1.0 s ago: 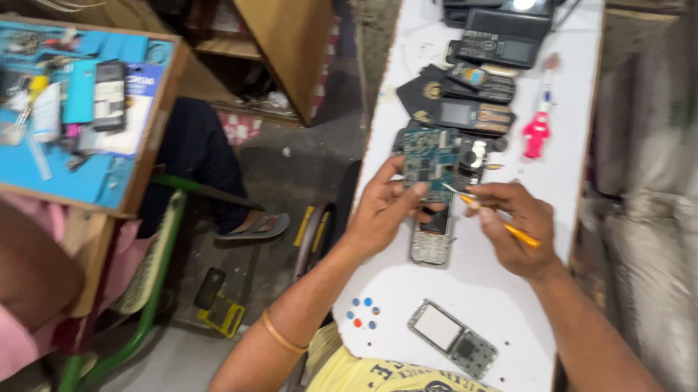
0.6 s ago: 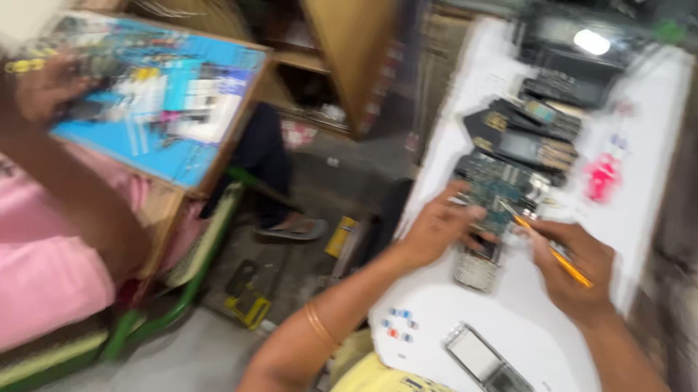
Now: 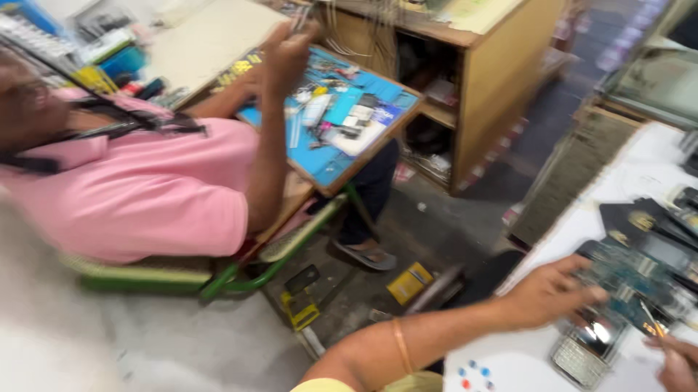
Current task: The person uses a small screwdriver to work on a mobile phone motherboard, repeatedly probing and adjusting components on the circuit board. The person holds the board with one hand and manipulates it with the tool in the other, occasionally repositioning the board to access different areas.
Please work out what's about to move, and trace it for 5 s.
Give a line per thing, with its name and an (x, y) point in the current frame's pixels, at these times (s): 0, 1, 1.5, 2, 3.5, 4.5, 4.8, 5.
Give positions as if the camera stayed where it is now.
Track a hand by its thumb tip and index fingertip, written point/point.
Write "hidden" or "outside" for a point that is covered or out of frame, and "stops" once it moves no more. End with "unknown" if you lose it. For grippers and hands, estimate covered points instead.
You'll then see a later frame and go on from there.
blue-green phone motherboard: (622, 283) (633, 279) (625, 268) (623, 267) (627, 271) (630, 305) (626, 301) (634, 295)
small orange screwdriver: hidden outside (676, 378) (682, 371) (675, 369) outside outside outside
left hand: (596, 291)/(598, 292) (628, 295)/(605, 234) (613, 279)/(588, 229) (603, 275)/(588, 226) (611, 282)/(600, 230) (625, 298)/(634, 255) (623, 294)/(633, 253) (625, 288)/(626, 243)

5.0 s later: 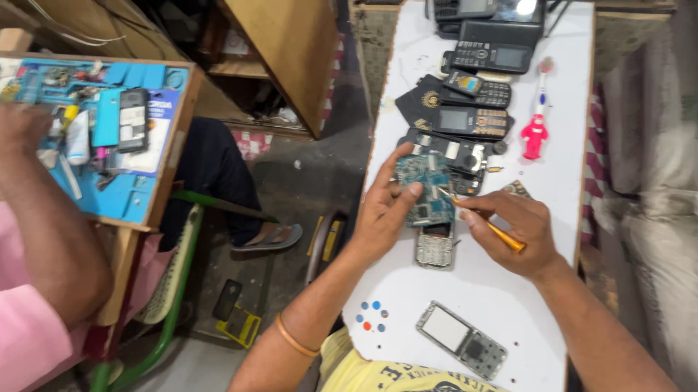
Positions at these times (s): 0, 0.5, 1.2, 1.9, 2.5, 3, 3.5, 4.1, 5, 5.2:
blue-green phone motherboard: (425, 188) (416, 186) (418, 187) (419, 184) (382, 199) (378, 243) (395, 251) (398, 243) stops
small orange screwdriver: (486, 223) (477, 227) (475, 225) (500, 208) (613, 274) (629, 300) (498, 281) (528, 260) (455, 255) (455, 255)
tiny black strip: (451, 242) (451, 242) (451, 242) (451, 242) (451, 242) (451, 242) (451, 242) (451, 242) (451, 242) (495, 255)
left hand: (415, 187)/(406, 144) (409, 183)/(402, 145) (409, 185)/(404, 148) (418, 194)/(400, 144) (380, 212)/(362, 169) (374, 250)/(370, 220) (395, 264)/(391, 223) (405, 267)/(393, 218) stops
right hand: (465, 215)/(461, 203) (459, 216)/(455, 206) (459, 215)/(453, 205) (482, 198)/(476, 189) (608, 264)/(608, 254) (616, 281)/(613, 271) (484, 281)/(477, 268) (517, 258)/(521, 246) (493, 262)/(488, 243) (505, 266)/(502, 255)

